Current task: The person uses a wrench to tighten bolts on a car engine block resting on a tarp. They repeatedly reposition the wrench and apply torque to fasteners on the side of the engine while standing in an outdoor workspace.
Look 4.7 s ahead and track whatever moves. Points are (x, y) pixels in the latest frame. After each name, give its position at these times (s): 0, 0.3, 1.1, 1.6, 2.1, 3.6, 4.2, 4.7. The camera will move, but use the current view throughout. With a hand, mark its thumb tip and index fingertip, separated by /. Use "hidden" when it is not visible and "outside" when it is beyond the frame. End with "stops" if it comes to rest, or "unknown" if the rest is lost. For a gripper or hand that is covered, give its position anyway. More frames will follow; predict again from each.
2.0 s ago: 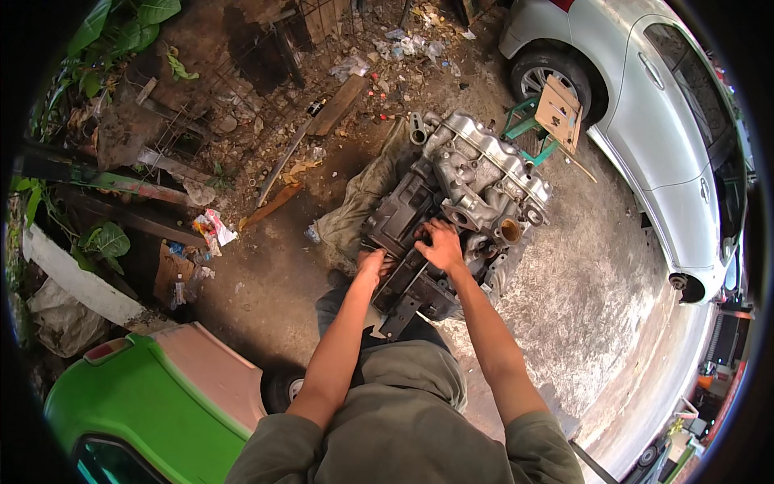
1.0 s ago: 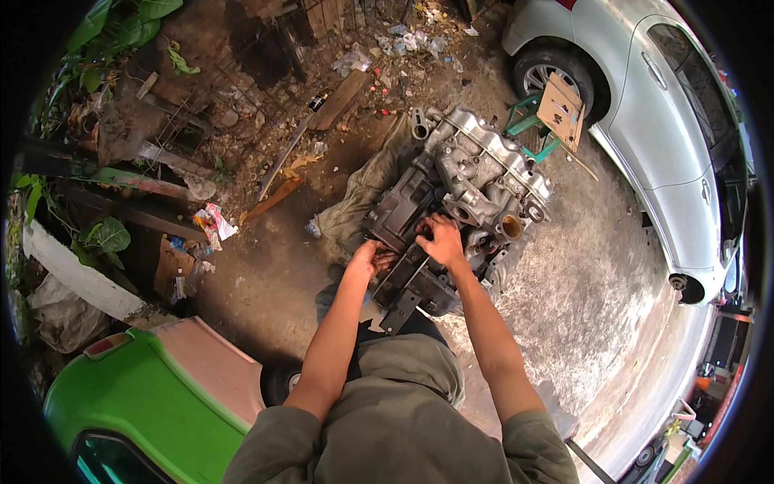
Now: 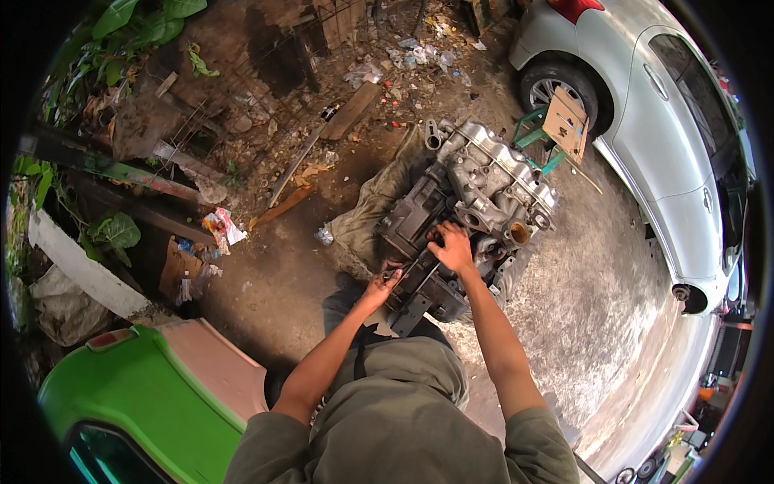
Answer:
left hand: (400, 271)/(398, 268) (395, 266)/(394, 269) (403, 257)/(410, 258) (391, 259)/(397, 265) (397, 249)/(399, 254) (393, 252)/(402, 251) (400, 260)/(402, 258) (401, 264)/(400, 263)

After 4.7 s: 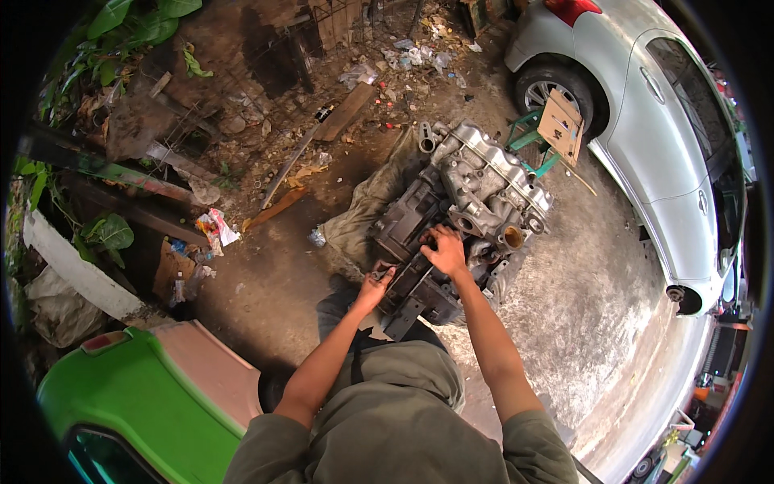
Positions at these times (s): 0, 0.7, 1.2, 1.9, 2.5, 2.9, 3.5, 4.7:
left hand: (394, 267)/(393, 266) (394, 260)/(393, 261) (392, 260)/(391, 258) (388, 260)/(390, 261) (385, 260)/(390, 263) (382, 259)/(387, 260) (385, 253)/(393, 256) (394, 274)/(387, 274)

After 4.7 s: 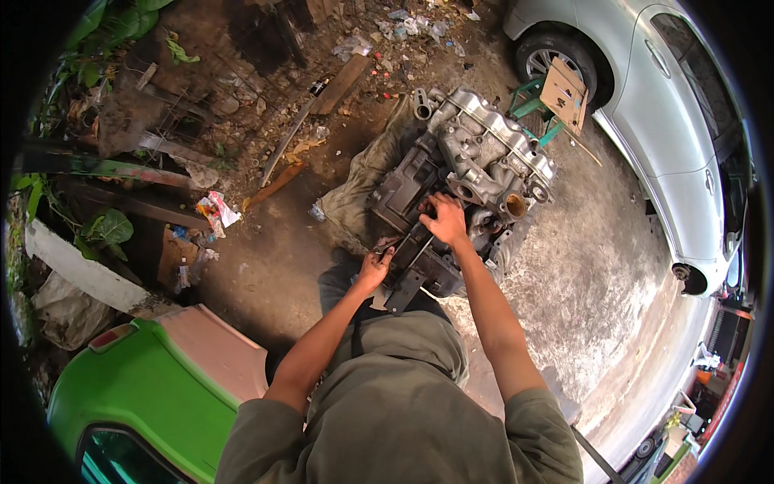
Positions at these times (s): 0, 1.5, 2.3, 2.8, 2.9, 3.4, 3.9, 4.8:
small metal wrench: (386, 244) (379, 230) (385, 229) (382, 226) (382, 228) (382, 239) (383, 243) (380, 230)
left hand: (394, 245)/(388, 246) (380, 226)/(387, 230) (384, 222)/(393, 226) (384, 233)/(389, 231) (386, 235)/(392, 233) (386, 253)/(385, 243) (391, 244)/(391, 244) (381, 224)/(389, 228)

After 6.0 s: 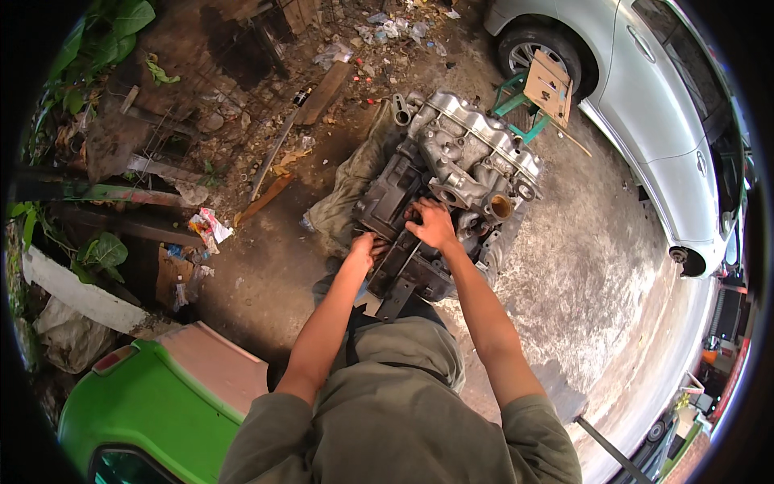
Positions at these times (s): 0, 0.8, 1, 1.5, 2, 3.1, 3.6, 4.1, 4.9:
left hand: (371, 228)/(379, 231) (376, 238)/(380, 236) (378, 237)/(383, 235) (378, 243)/(385, 240) (376, 257)/(370, 231) (389, 259)/(377, 239) (389, 260)/(378, 243) (373, 246)/(372, 240) (373, 239)/(375, 242)

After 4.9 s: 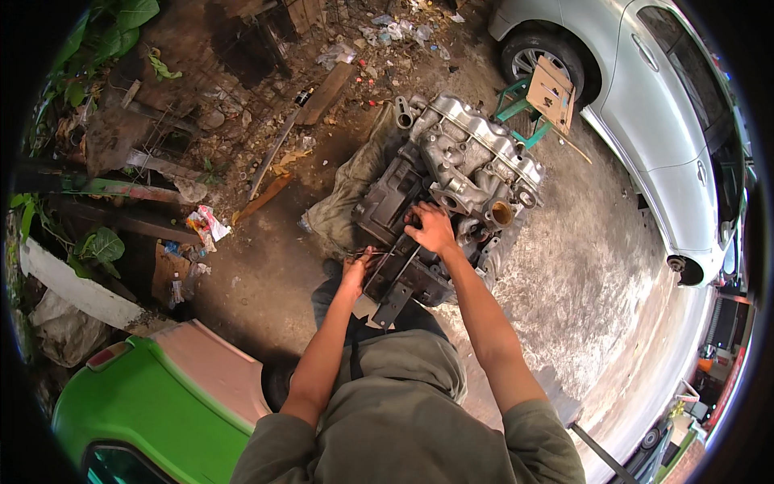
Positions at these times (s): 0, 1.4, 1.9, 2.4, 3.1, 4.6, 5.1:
small metal wrench: (366, 254) (369, 245) (365, 237) (370, 242) (369, 242) (374, 248) (369, 242)

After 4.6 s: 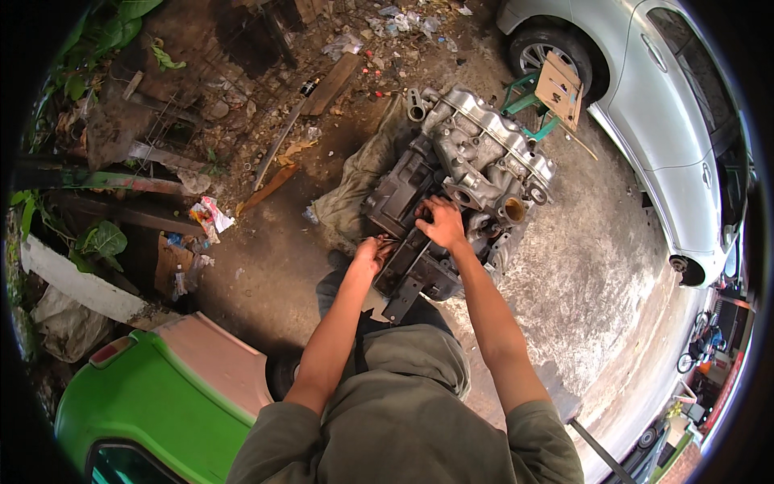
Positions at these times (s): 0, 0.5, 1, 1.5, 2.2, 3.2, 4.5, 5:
small metal wrench: (382, 241) (377, 234) (378, 234) (379, 237) (368, 240) (411, 269) (574, 258) (593, 217)
left hand: (377, 236)/(383, 236) (387, 232)/(387, 233) (403, 255)/(393, 237) (402, 254)/(389, 237) (368, 231)/(372, 234) (419, 274)/(419, 274) (581, 255)/(575, 259) (601, 212)/(593, 217)
right hand: (418, 224)/(422, 213) (418, 225)/(422, 214) (418, 223)/(422, 212) (417, 223)/(422, 212) (423, 227)/(421, 211) (462, 326)/(490, 306) (595, 296)/(606, 280) (625, 240)/(629, 223)

